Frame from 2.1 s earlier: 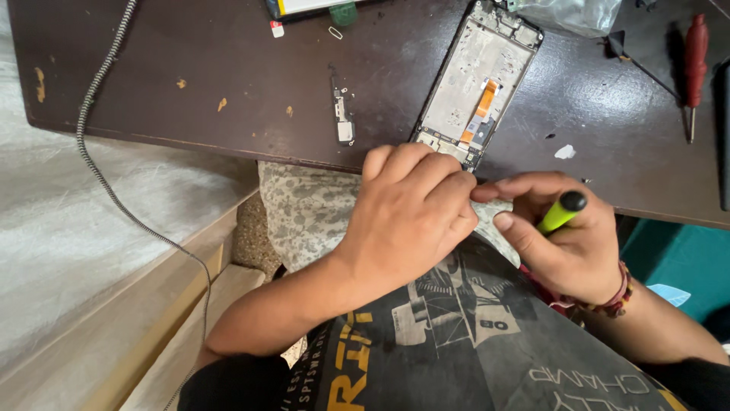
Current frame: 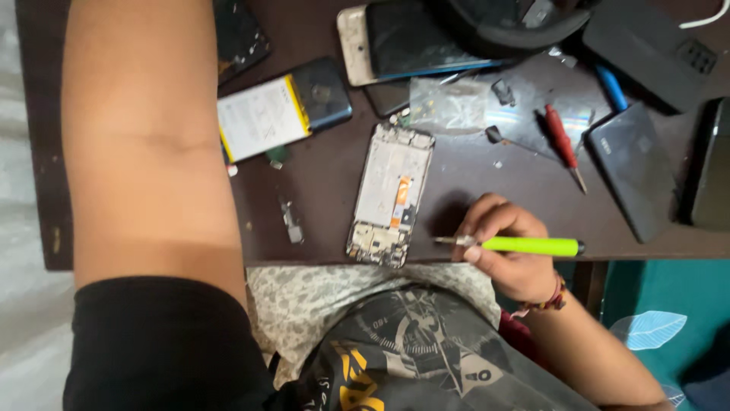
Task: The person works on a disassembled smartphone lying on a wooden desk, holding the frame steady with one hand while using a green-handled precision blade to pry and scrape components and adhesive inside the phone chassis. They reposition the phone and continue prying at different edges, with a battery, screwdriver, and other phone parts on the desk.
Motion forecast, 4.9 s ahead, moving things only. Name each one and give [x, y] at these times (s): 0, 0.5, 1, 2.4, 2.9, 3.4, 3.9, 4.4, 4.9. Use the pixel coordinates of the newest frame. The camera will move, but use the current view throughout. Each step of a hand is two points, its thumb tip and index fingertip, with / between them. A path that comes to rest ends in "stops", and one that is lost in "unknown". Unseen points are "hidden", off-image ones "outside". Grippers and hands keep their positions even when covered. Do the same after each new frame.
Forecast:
green-handled precision blade: [516, 244] [521, 241] [534, 247] [485, 265] [479, 270] [477, 270] [476, 267] [472, 272] [483, 269]
right hand: [469, 251]/[483, 240] [473, 251]/[488, 242] [482, 246]/[490, 243] [441, 250]/[455, 246] [434, 251]/[448, 248] [432, 243]/[450, 246] [432, 241]/[450, 243] [432, 244]/[449, 248] [437, 245]/[458, 249]

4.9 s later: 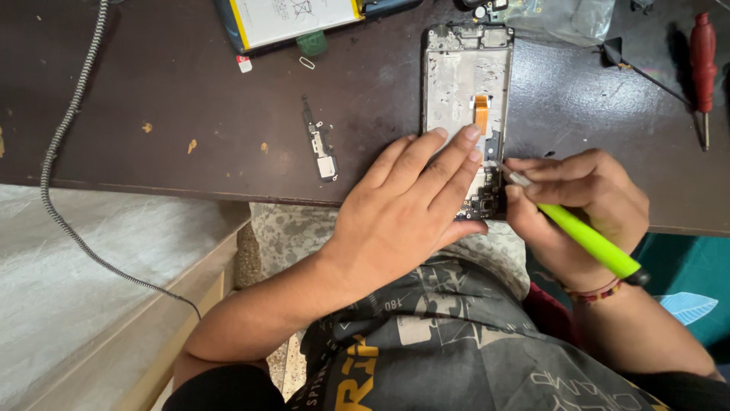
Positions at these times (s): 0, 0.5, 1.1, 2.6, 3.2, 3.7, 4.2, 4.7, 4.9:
green-handled precision blade: [573, 225] [577, 214] [563, 222] [563, 223] [560, 228] [572, 223] [528, 211] [494, 213] [488, 208]
right hand: [509, 190]/[539, 197] [513, 184]/[538, 186] [500, 185]/[529, 190] [500, 186]/[532, 194] [503, 187]/[536, 197] [520, 178]/[547, 188] [508, 164]/[504, 148] [510, 186]/[485, 145] [499, 186]/[482, 145]

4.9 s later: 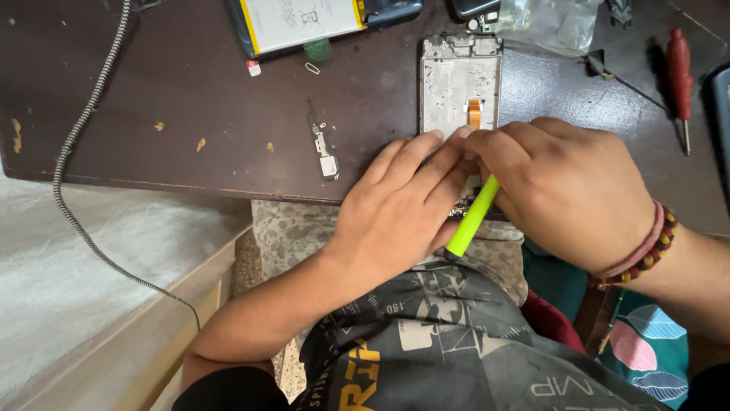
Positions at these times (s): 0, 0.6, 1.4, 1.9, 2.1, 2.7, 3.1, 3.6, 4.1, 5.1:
disassembled smartphone chassis: [459, 126] [457, 124] [454, 125] [454, 124] [453, 125] [452, 126] [448, 127] [452, 132] [442, 135] [445, 139]
green-handled precision blade: [481, 200] [612, 155] [577, 202] [559, 214] [553, 218] [543, 223] [585, 211] [584, 198] [580, 174] [618, 171]
left hand: [458, 216]/[468, 156] [477, 220]/[464, 146] [472, 226]/[461, 150] [470, 226]/[461, 150] [469, 226]/[461, 151] [470, 230]/[459, 155] [473, 229]/[459, 155] [499, 239]/[476, 166] [486, 258]/[489, 206] unknown
right hand: [492, 179]/[475, 139] [540, 123]/[545, 106] [508, 184]/[529, 179] [498, 183]/[522, 183] [493, 184]/[519, 185] [490, 186]/[519, 195] [520, 185]/[542, 182] [524, 175]/[538, 169] [517, 163]/[527, 156] [561, 153]/[582, 142]

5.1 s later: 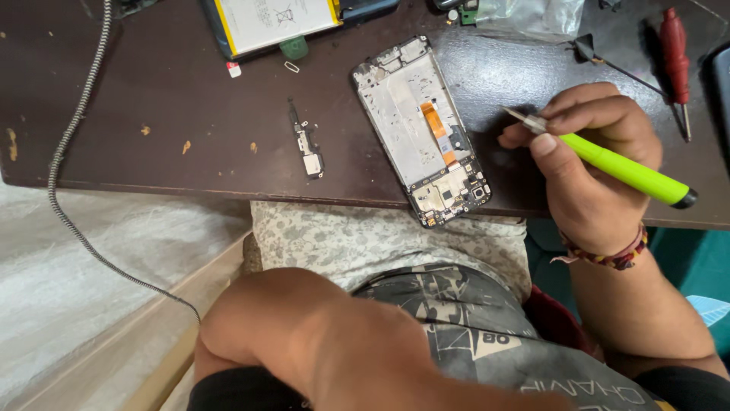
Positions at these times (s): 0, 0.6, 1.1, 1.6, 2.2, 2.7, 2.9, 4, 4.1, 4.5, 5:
green-handled precision blade: [600, 156] [594, 183] [570, 186] [574, 179] [564, 180] [567, 177] [565, 176] [561, 184] [560, 185] [555, 189] [510, 179]
right hand: [542, 140]/[562, 127] [537, 161]/[551, 153] [511, 170]/[535, 160] [511, 162]/[533, 157] [501, 163]/[522, 161] [504, 164]/[525, 160] [504, 162]/[524, 159] [502, 170]/[522, 167] [498, 171]/[519, 167] [504, 173]/[523, 169] [497, 175]/[483, 157]

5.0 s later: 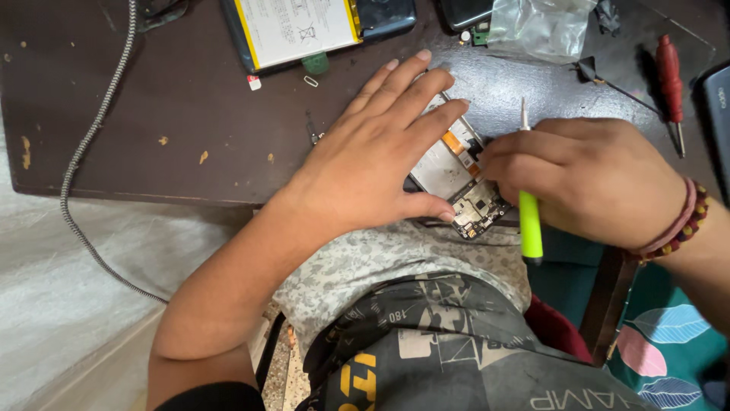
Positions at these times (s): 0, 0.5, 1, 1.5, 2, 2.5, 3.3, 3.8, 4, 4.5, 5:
green-handled precision blade: [528, 194] [493, 189] [571, 156] [588, 195] [582, 188] [572, 192] [571, 192] [565, 203] [563, 200] [569, 201] [570, 198]
right hand: [515, 190]/[503, 173] [497, 184]/[478, 165] [521, 156]/[521, 128] [521, 191]/[540, 178] [519, 183]/[539, 171] [517, 189]/[530, 180] stops

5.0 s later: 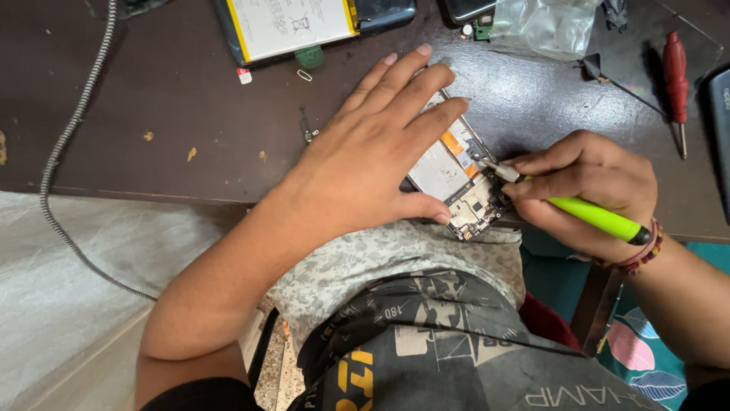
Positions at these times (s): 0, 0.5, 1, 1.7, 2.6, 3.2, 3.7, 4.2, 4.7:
green-handled precision blade: [566, 202] [569, 203] [569, 209] [565, 208] [566, 212] [596, 219] [513, 196] [482, 202] [616, 170]
right hand: [511, 197]/[523, 188] [511, 194]/[527, 189] [513, 202]/[525, 193] [514, 203]/[524, 195] [509, 199]/[526, 194] [533, 177]/[541, 175] [514, 187]/[500, 168] [501, 181]/[492, 159] [540, 145]/[545, 112]

